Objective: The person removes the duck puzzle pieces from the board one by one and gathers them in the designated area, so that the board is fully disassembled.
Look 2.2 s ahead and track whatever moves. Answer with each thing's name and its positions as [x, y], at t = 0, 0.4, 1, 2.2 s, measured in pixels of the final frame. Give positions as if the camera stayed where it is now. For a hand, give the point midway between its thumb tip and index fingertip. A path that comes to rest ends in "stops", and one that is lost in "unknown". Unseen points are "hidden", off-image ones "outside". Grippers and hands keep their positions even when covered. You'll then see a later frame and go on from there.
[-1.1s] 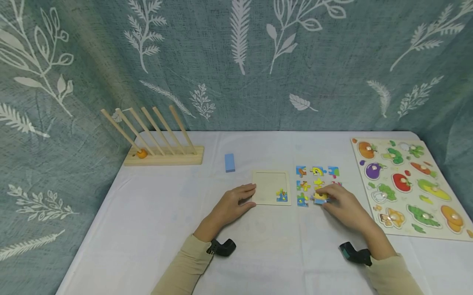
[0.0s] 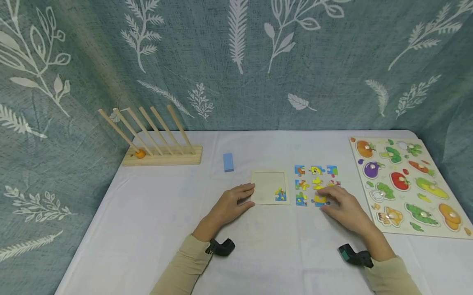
right hand: [307, 198] [298, 194] [269, 192] [270, 192]

